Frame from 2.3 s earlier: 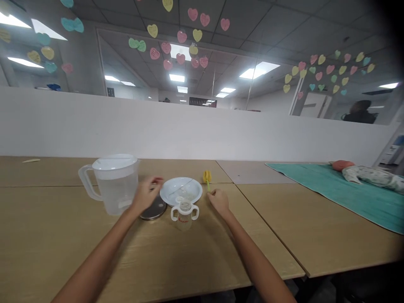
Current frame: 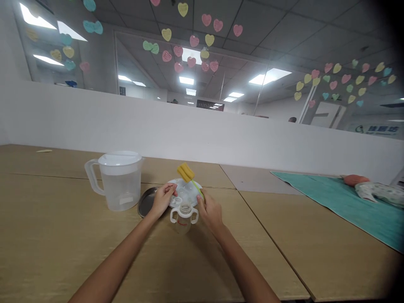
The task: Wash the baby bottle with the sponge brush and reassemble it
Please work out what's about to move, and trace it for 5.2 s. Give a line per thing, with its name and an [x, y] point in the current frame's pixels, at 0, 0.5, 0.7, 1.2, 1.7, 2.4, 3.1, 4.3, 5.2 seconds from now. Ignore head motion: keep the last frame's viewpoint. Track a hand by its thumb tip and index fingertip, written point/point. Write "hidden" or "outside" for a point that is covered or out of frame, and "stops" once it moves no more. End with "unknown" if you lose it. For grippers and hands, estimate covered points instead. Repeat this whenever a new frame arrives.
yellow sponge brush with green handle: [194, 183] [191, 189] [199, 184] [194, 189] [191, 200] [200, 190] stops
clear bottle cap: hidden hidden hidden hidden hidden hidden hidden [165, 181] [156, 186]
left hand: [177, 186]/[178, 190] [176, 189]/[178, 193] [175, 189]/[178, 190] [171, 186]/[172, 187] [166, 181]/[167, 183] [158, 192]/[158, 193] [181, 186]/[177, 178] [162, 181]/[160, 173] [157, 190]/[163, 181]
right hand: [201, 196]/[199, 191] [200, 198]/[199, 194] [206, 194]/[205, 192] [204, 199]/[202, 195] [203, 204]/[202, 203] [210, 197]/[209, 195] stops

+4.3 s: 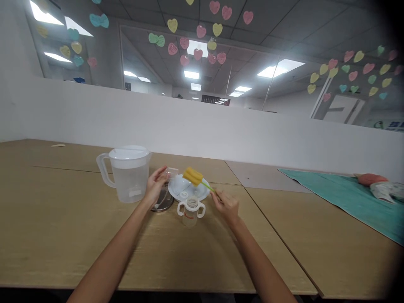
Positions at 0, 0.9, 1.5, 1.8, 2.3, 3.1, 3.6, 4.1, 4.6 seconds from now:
yellow sponge brush with green handle: [203, 183] [204, 183] [211, 179] [206, 183] [212, 178] [209, 178] [218, 176] [212, 179] [210, 180]
clear bottle cap: [172, 175] [163, 180] [158, 188] stops
white screw collar: [184, 194] [184, 194] [184, 194] [184, 194] [184, 194] [190, 184] [160, 189] [159, 194] [157, 195]
clear silicone nipple: hidden hidden [193, 183] [182, 186] hidden hidden hidden hidden hidden
left hand: [169, 176]/[166, 168] [163, 184]/[169, 176] [189, 180]/[192, 178] [179, 185]/[180, 183] [158, 195]/[159, 193] [190, 187]/[192, 186] [160, 192]/[159, 183] [160, 196]/[159, 191] [159, 195]/[154, 184]
right hand: [213, 193]/[213, 189] [214, 192]/[213, 189] [219, 190]/[218, 187] [216, 192]/[215, 190] [219, 189]/[219, 187] [216, 189]/[213, 188] [224, 186]/[224, 185] [220, 188]/[220, 187] [219, 189]/[218, 188]

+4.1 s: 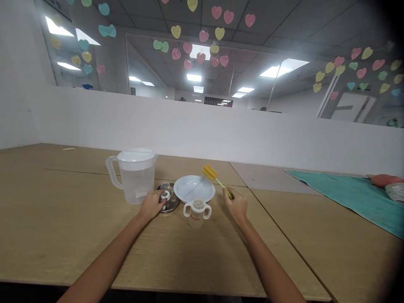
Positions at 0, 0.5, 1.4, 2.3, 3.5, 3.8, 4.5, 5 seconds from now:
yellow sponge brush with green handle: [217, 180] [216, 181] [213, 182] [203, 192] [220, 193] [219, 196] [218, 192] [218, 190]
baby bottle with white handles: [197, 213] [197, 213] [198, 214] [170, 192] [193, 207] [199, 212] stops
thin wire straw brush: [196, 186] [196, 186] [196, 186] [196, 186] [196, 186] [196, 186] [196, 186] [191, 194]
left hand: [166, 197]/[165, 192] [165, 196]/[160, 185] [200, 221]/[194, 197] [177, 193]/[175, 181] [199, 217]/[196, 197] [203, 223]/[202, 202] [172, 195]/[172, 195] [176, 198]/[175, 200]
right hand: [225, 190]/[225, 188] [224, 190]/[224, 189] [221, 191]/[221, 190] [215, 198]/[213, 195] [221, 202]/[223, 205] [222, 205]/[223, 206] [206, 182]/[203, 183] [196, 193]/[193, 195]

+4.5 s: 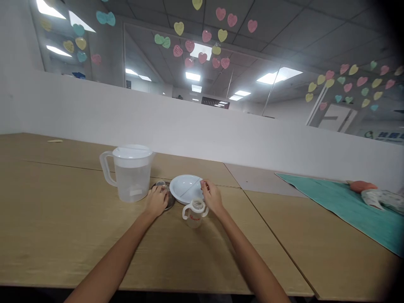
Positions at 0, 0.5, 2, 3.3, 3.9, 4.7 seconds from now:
thin wire straw brush: [190, 187] [187, 193] [195, 166] [188, 180] [190, 182] [186, 182]
left hand: [167, 194]/[168, 194] [171, 197]/[171, 199] [184, 191]/[185, 189] [188, 193]/[190, 196] [191, 196]/[190, 200] [186, 192]/[188, 193]
right hand: [203, 182]/[200, 183] [192, 193]/[189, 195] [188, 179]/[188, 178] [187, 184]/[184, 183] [192, 166]/[191, 177] [187, 172]/[186, 184]

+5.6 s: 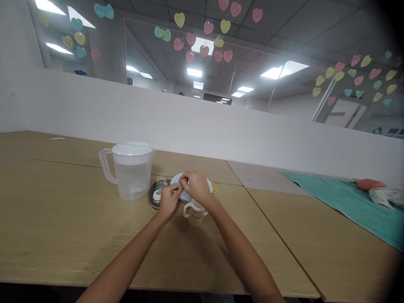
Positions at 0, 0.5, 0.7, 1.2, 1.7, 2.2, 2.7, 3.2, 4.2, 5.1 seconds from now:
clear silicone nipple: [181, 187] [178, 185] [179, 186] [180, 187] [186, 183] [187, 180] [183, 181] [184, 185] hidden hidden
thin wire straw brush: hidden hidden hidden hidden [190, 172] [195, 169] [206, 166] [199, 182] [188, 191] [199, 185]
left hand: [184, 186]/[185, 191] [180, 186]/[182, 189] [181, 187]/[183, 191] [182, 187]/[184, 192] [187, 186]/[188, 185] [187, 184]/[188, 182] [181, 183]/[183, 181] [183, 187]/[184, 186] [167, 183]/[169, 183] [162, 191]/[164, 184]
right hand: [182, 179]/[180, 181] [181, 179]/[181, 179] [183, 175]/[182, 176] [181, 179]/[178, 180] [196, 163]/[192, 166] [206, 156]/[204, 158] [224, 152]/[221, 152] [212, 180]/[212, 178] [197, 196]/[194, 197] [194, 192]/[192, 186]

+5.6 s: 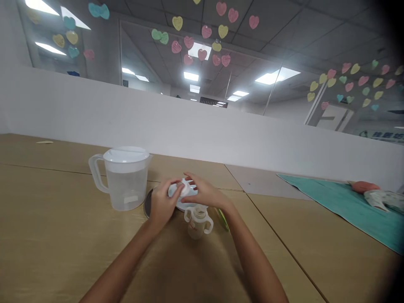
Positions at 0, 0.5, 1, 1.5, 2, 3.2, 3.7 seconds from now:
white screw collar: [186, 189] [189, 183] [207, 195] [199, 211] hidden [196, 210] [198, 208]
clear silicone nipple: hidden [189, 178] [211, 190] [201, 204] hidden [198, 203] [199, 203]
left hand: [181, 186]/[181, 182] [187, 173]/[183, 166] [200, 214]/[199, 186] [197, 223]/[196, 202] [200, 226]/[193, 203] [197, 221]/[195, 202] [198, 223]/[193, 203]
right hand: [185, 201]/[183, 175] [180, 183]/[183, 168] [201, 198]/[204, 194] [196, 214]/[195, 203] unknown

